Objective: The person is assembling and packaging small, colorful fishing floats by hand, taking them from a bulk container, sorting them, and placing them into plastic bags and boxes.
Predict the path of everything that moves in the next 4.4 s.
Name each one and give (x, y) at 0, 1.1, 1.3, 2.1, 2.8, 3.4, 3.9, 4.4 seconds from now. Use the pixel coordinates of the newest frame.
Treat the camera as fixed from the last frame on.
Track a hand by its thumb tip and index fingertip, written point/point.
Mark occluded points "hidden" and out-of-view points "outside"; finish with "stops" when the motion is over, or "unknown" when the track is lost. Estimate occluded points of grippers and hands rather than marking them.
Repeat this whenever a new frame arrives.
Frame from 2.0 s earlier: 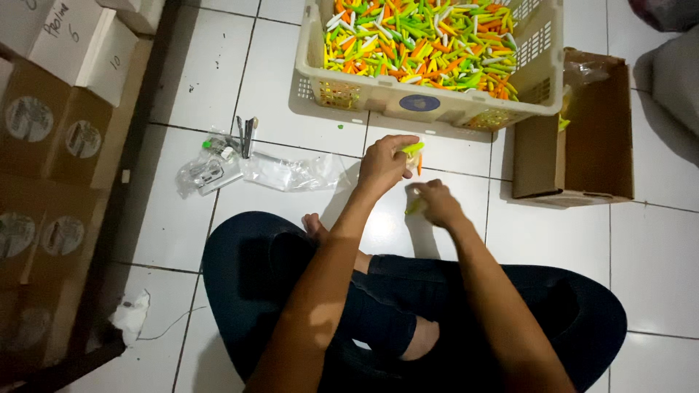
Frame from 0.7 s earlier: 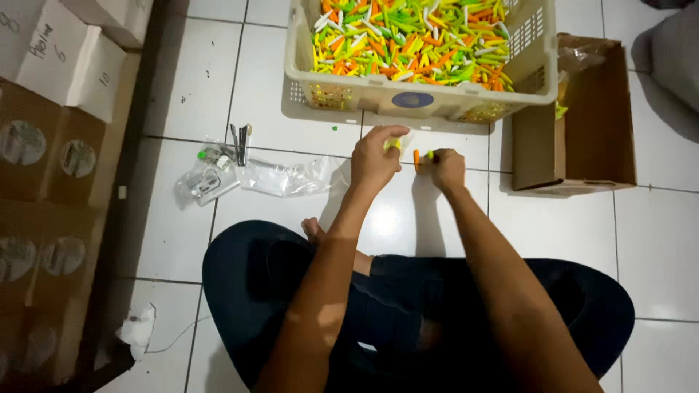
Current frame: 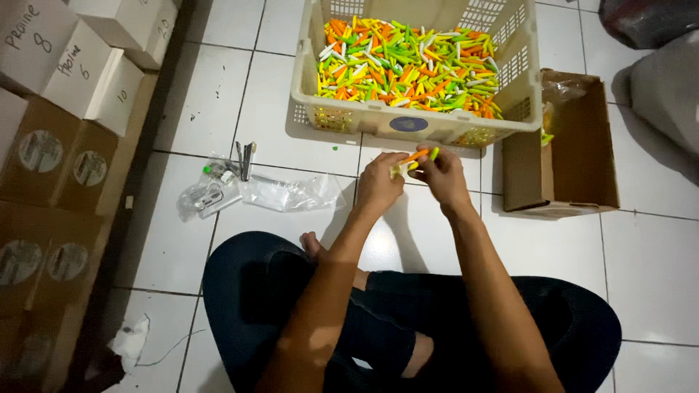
clear plastic bag of floats: (398, 170) (441, 190) (446, 217) (447, 224) (561, 179) (548, 154) (552, 151) (527, 133)
left hand: (397, 176)/(408, 156) (446, 223)/(446, 161) (449, 256)/(463, 203) (457, 212)/(458, 208) (497, 211)/(501, 207) (461, 212)/(463, 212) (447, 206)/(451, 205) (542, 217)/(547, 203)
right hand: (419, 154)/(418, 148) (447, 205)/(442, 199) (442, 226)/(445, 218) (461, 184)/(457, 177) (602, 143)/(591, 133) (562, 135)/(562, 136) (574, 137)/(607, 121) (538, 127)/(534, 146)

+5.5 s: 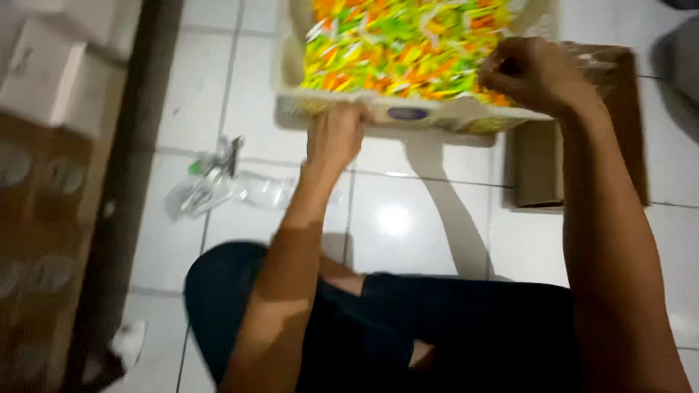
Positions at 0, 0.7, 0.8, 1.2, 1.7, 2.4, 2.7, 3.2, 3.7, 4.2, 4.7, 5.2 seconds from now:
empty clear plastic bag: hidden (330, 189) (329, 177) (345, 142) (337, 148) (325, 157) stops
handful of colorful fishing floats: hidden hidden hidden hidden hidden (420, 81) (446, 66) (451, 104) (437, 194) (423, 199) stops
left hand: (352, 123)/(370, 118) (311, 182)/(314, 175) (308, 178)/(308, 173) (347, 148)/(336, 150) (359, 115)/(362, 108) (342, 102)/(355, 102) (344, 99)/(354, 100) (415, 78)/(437, 86) (418, 165)/(435, 164) (418, 173)/(429, 174) stops
right hand: (484, 77)/(491, 77) (346, 196)/(343, 178) (345, 183)/(340, 168) (377, 74)/(381, 46) (369, 118)/(373, 90) (421, 76)/(412, 71) (452, 57)/(450, 44) (462, 83)/(466, 64) (431, 201)/(421, 192) (433, 204)/(415, 194) (433, 206)/(419, 195) (433, 205)/(450, 180)

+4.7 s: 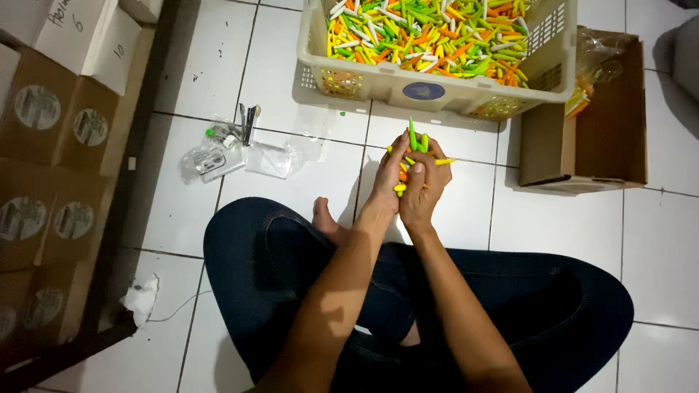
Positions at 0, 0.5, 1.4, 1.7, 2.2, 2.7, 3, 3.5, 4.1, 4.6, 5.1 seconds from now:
handful of colorful fishing floats: (413, 160) (411, 161) (403, 163) (403, 162) (403, 165) (400, 165) (392, 159) (390, 158) (397, 160) (386, 157) (387, 156)
yellow-green fishing float: hidden hidden hidden hidden hidden (408, 160) (442, 142) (404, 178) stops
yellow fishing float: hidden hidden hidden hidden hidden hidden (402, 153) (400, 153) (404, 150) (416, 170) hidden
bright green fishing float: (412, 134) (408, 136) (396, 135) (394, 131) (397, 134) (395, 134) (381, 128) (379, 125) (391, 131) (375, 127) (376, 124)
left hand: (405, 137)/(416, 139) (403, 137)/(415, 141) (398, 134)/(411, 137) (396, 135)/(408, 136) (395, 136)/(407, 139) (393, 136)/(407, 139) (379, 128)/(393, 128) (377, 127)/(391, 128) (382, 134)/(394, 139) (373, 129)/(386, 129) (377, 129)/(392, 127)
right hand: (421, 165)/(407, 157) (421, 166)/(437, 141) (435, 165)/(432, 142) (432, 157)/(431, 137) (414, 166)/(415, 153) (421, 165)/(411, 151) (437, 146)/(437, 139) (422, 153)/(418, 149) (403, 158)/(413, 153) (420, 176)/(424, 173) (404, 159)/(406, 156)

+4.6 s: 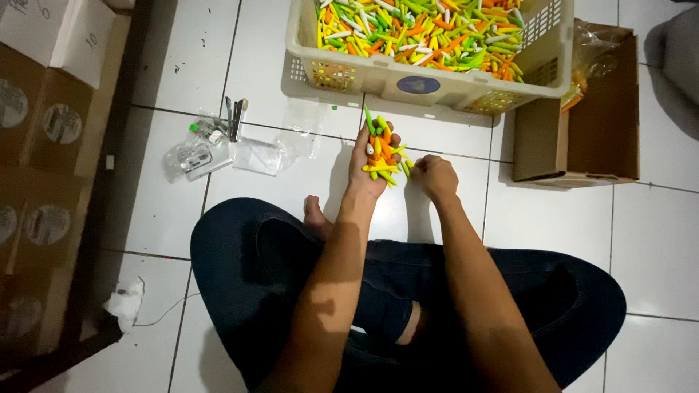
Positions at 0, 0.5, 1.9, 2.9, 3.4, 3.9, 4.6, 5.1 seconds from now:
yellow fishing float: hidden (399, 149) (412, 164) stops
lime green fishing float: hidden hidden (414, 153) (421, 156) (428, 159) stops
orange fishing float: hidden hidden hidden (438, 202) hidden hidden (400, 160) hidden
right hand: (414, 171)/(418, 167) (400, 155)/(401, 151) (428, 152)/(428, 152) (423, 139)/(423, 136) (475, 166)/(480, 162) (478, 152)/(489, 142) (393, 158)/(402, 149) (396, 144)/(392, 138)

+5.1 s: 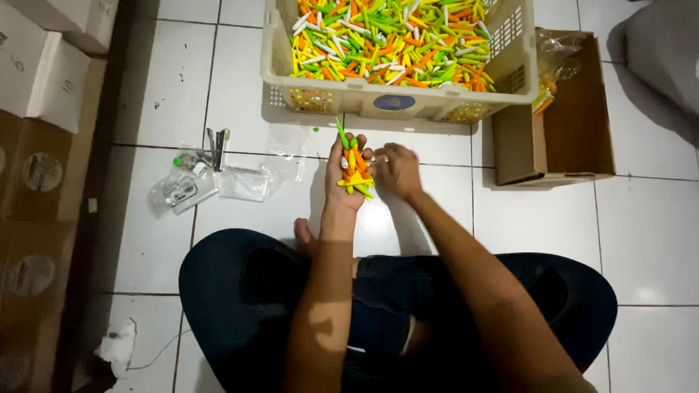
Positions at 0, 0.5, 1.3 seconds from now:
handful of colorful fishing floats: (354, 168) (385, 185) (367, 174)
bright green fishing float: (343, 135) (394, 146) (388, 162)
left hand: (341, 137)/(353, 136) (389, 151)/(395, 158) (355, 141)/(368, 140)
right hand: (377, 156)/(374, 152) (389, 148)/(391, 141) (394, 160)/(392, 156)

